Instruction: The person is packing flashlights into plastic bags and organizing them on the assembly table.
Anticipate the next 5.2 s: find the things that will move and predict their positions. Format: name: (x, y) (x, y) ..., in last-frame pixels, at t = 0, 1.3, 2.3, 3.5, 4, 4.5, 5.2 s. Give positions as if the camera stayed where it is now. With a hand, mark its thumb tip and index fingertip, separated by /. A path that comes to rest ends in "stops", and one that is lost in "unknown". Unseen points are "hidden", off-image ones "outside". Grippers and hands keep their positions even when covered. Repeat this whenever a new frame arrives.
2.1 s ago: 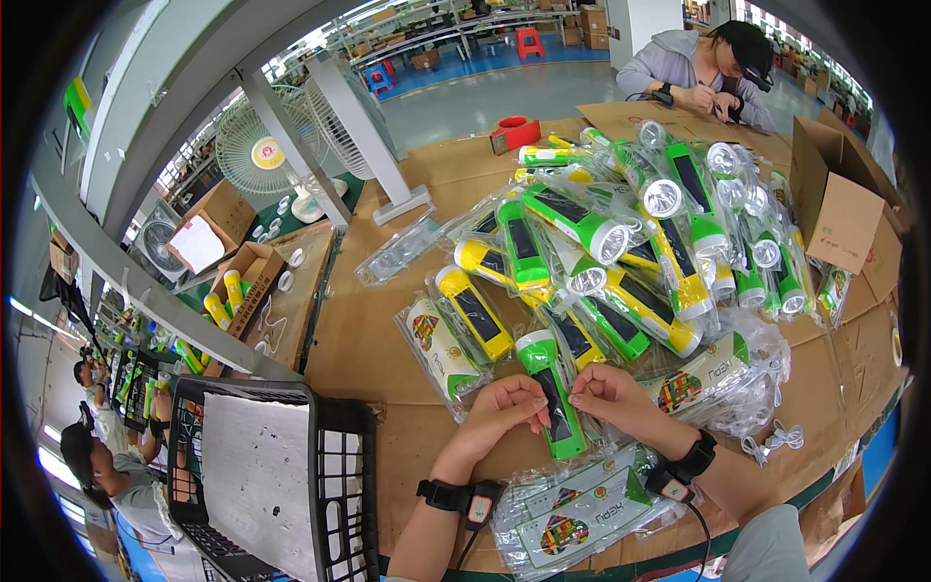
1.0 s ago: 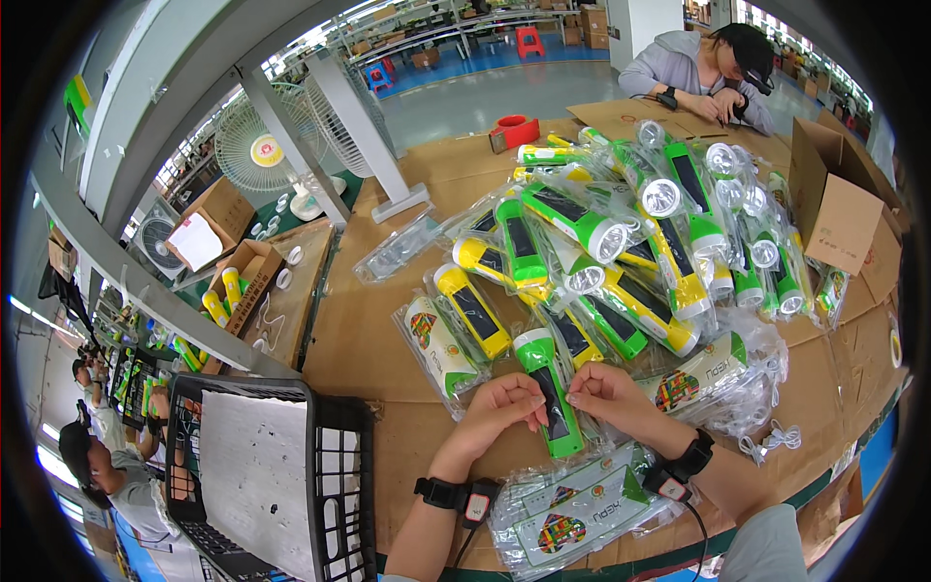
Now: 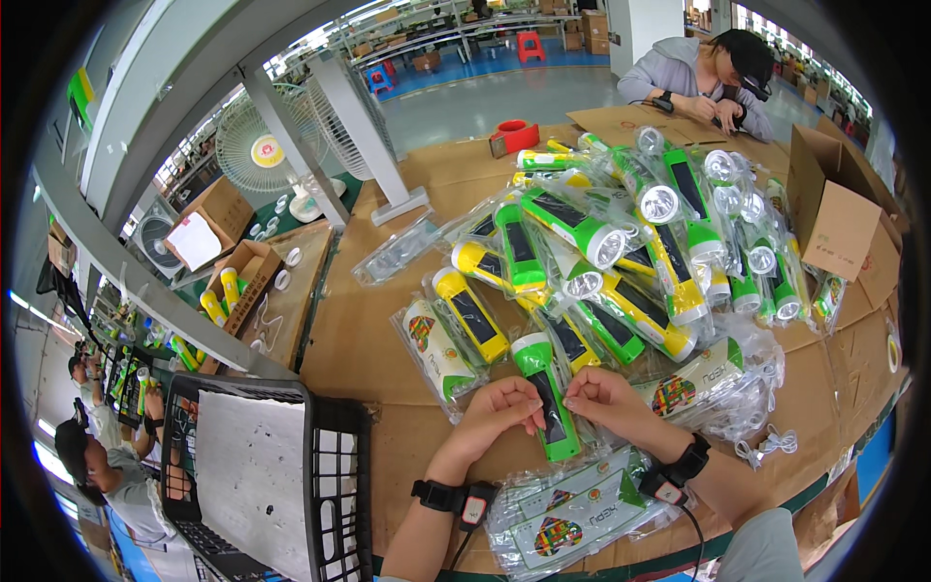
thin bunch of printed plastic bags: (396, 250) (396, 250) (380, 262) (607, 502) (592, 495) (559, 505) (630, 508)
flat stack of printed plastic bags: (573, 514) (573, 514) (573, 514) (573, 514) (543, 508) (528, 508) (534, 507)
green flashlight in a clear bag: (547, 396) (546, 397) (530, 408) (542, 396) stops
left hand: (534, 402)/(537, 399) (533, 403)/(536, 399) (385, 313)/(373, 303) (538, 551)/(536, 518) (541, 555)/(539, 518) (462, 547)/(475, 527) (502, 566)/(500, 531)
right hand: (568, 403)/(570, 400) (568, 402)/(570, 399) (548, 419)/(551, 417) (636, 546)/(624, 532) (648, 514)/(640, 498) (656, 481)/(638, 470) (692, 565)/(688, 561)

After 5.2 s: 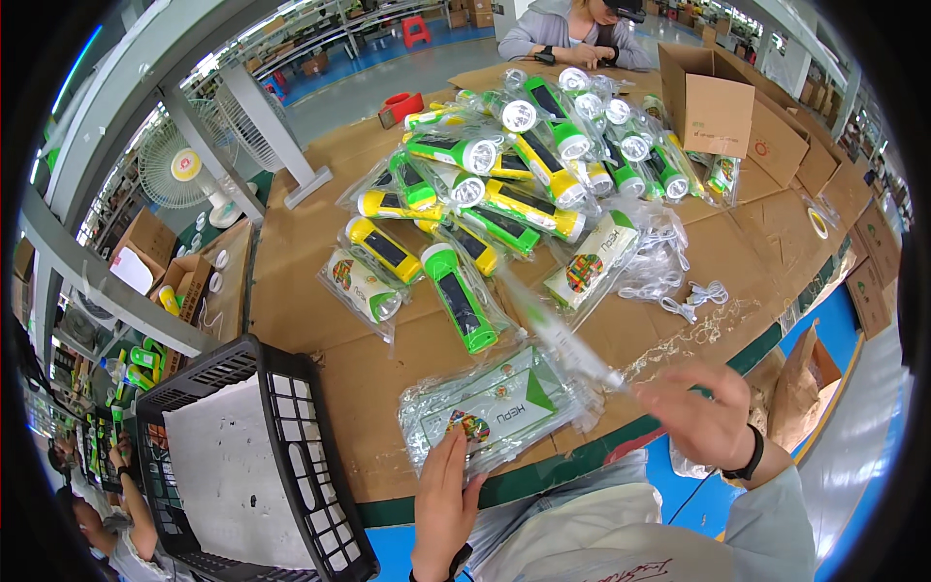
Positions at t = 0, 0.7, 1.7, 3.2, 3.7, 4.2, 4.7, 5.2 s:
thin bunch of printed plastic bags: (560, 340) (502, 450) (504, 386) stops
flat stack of printed plastic bags: (492, 413) (456, 412) stops
left hand: (482, 477)/(464, 434) (437, 469)/(443, 432) (663, 461)/(684, 417) (646, 431)/(671, 388) (638, 456)/(668, 408) (634, 445)/(654, 419) (622, 462)/(644, 417) (681, 430)/(700, 385)
right hand: (659, 400)/(647, 386) (564, 528)/(518, 476) (686, 461)/(682, 459) (652, 468)/(656, 464) (659, 452)/(660, 445) (659, 443)/(660, 434) (664, 438)/(666, 427) (707, 455)/(714, 451)

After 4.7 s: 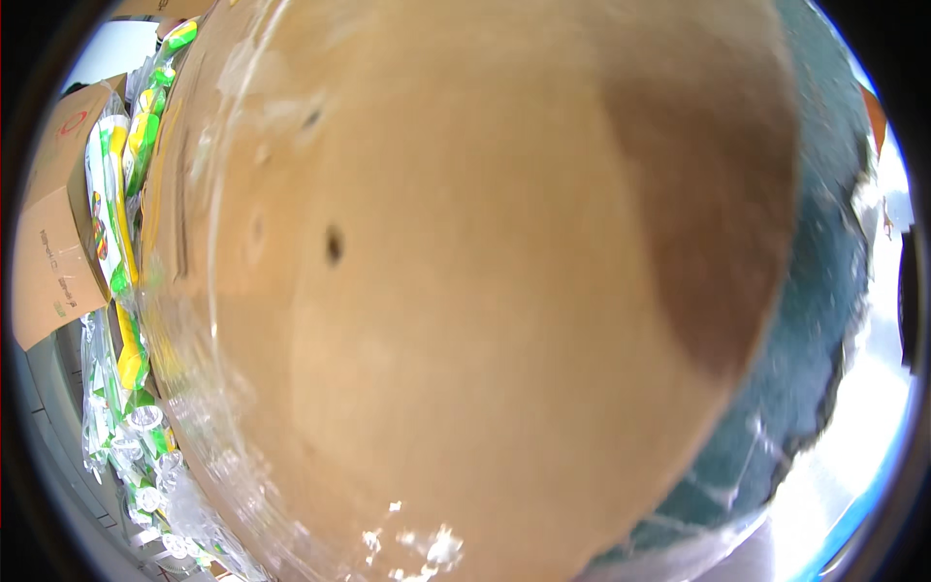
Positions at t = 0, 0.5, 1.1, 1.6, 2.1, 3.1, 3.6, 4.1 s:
thick bundle of printed plastic bags: hidden (691, 394) outside outside outside outside outside (786, 555)
right hand: (658, 328)/(651, 312) (706, 410)/(717, 393) outside outside outside outside outside unknown

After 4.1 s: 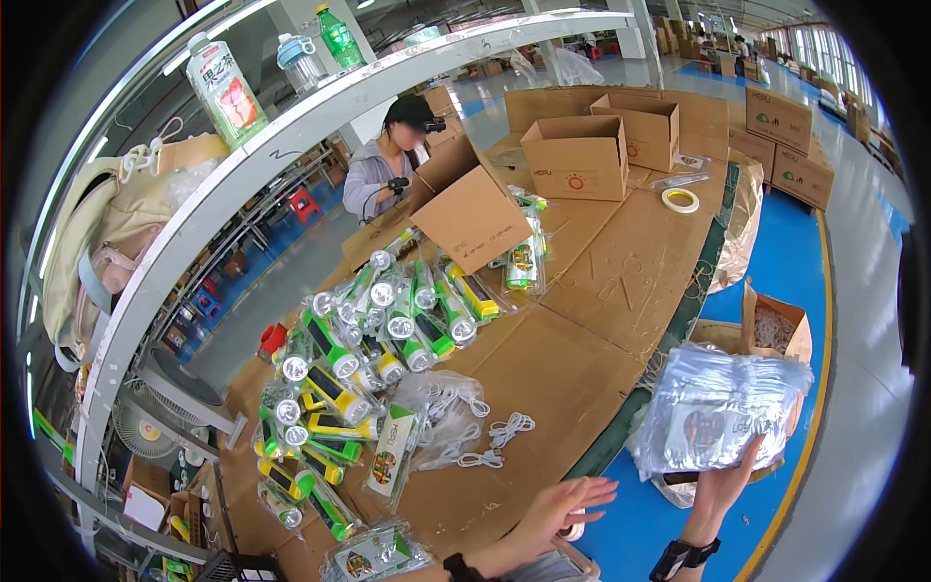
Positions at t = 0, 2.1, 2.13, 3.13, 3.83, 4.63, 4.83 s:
thick bundle of printed plastic bags: (719, 410) (402, 572) (403, 572) (362, 581) outside outside outside
left hand: (587, 484)/(601, 474) outside outside outside outside outside outside/(343, 578)
right hand: (759, 439)/(745, 417) outside/(421, 553) outside/(424, 556) outside/(369, 576) outside/(361, 580) outside outside

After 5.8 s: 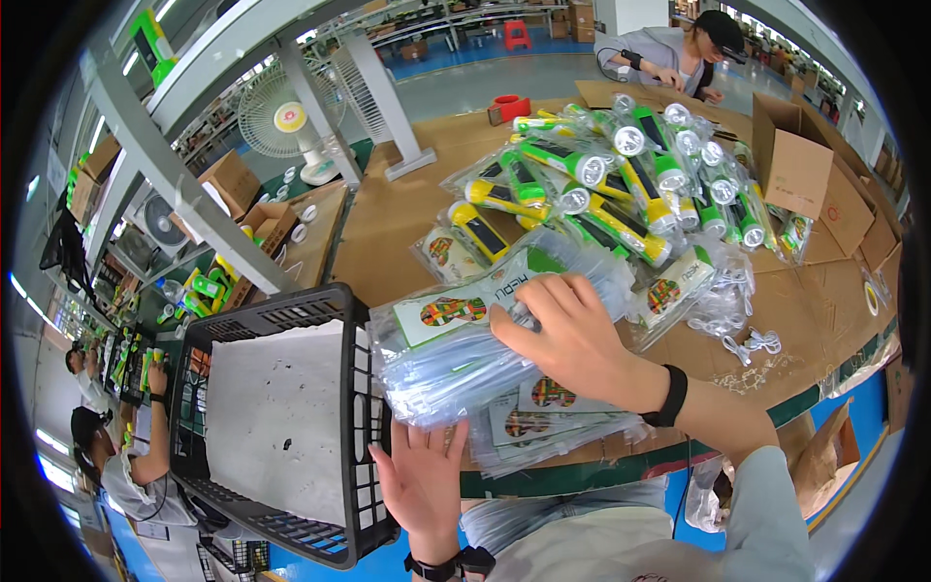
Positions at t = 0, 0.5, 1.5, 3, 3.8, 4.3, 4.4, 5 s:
thin bunch of printed plastic bags: (564, 396) (564, 396) (522, 363) (452, 372) (566, 383) (555, 391) (537, 376) (578, 388)
thick bundle of printed plastic bags: (487, 327) (492, 354) (688, 354) (542, 412) (539, 447) (584, 425) stops
left hand: (365, 451)/(402, 395) (429, 443)/(404, 414) (478, 429)/(473, 412) (381, 449)/(369, 425) (532, 469)/(519, 409) (529, 501)/(532, 423) (533, 499)/(534, 426) (504, 483)/(481, 411)
right hand: (528, 340)/(510, 324) (554, 355)/(528, 329) (723, 384)/(749, 354) (562, 465)/(553, 420) (592, 441)/(585, 416) (574, 357)/(566, 344) (539, 339)/(518, 325) (625, 337)/(618, 290)

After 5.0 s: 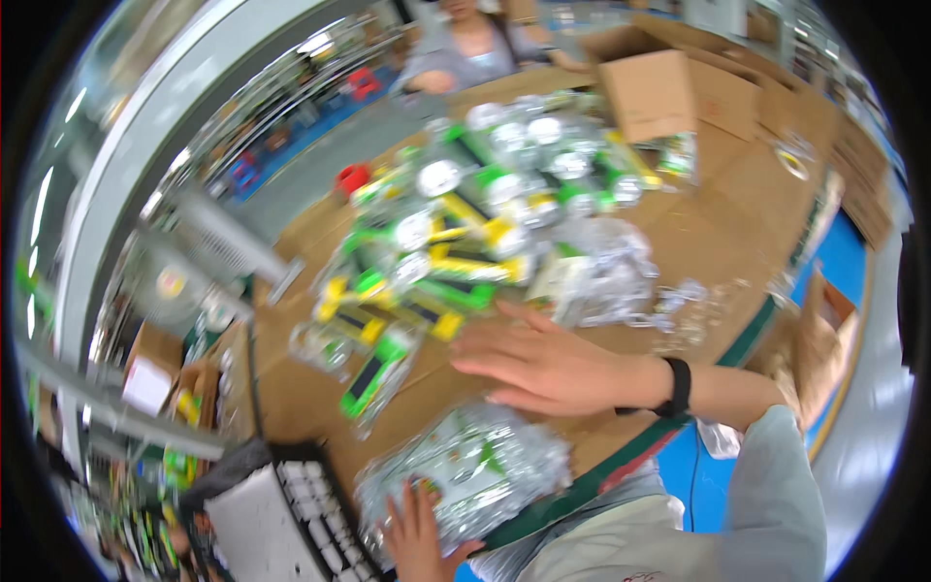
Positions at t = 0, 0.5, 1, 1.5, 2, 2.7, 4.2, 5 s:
left hand: (475, 543)/(420, 495) (612, 515)/(613, 443) (671, 453)/(679, 397) (652, 456)/(644, 409) (627, 471)/(627, 428) (640, 424)/(645, 409) (658, 433)/(663, 410) (653, 455)/(656, 415)
right hand: (500, 393)/(467, 356) (806, 376)/(805, 366) (806, 347)/(807, 345) (816, 355)/(824, 349) (824, 359)/(826, 363) (827, 345)/(829, 345) (811, 348)/(827, 340) (806, 368)/(807, 345)

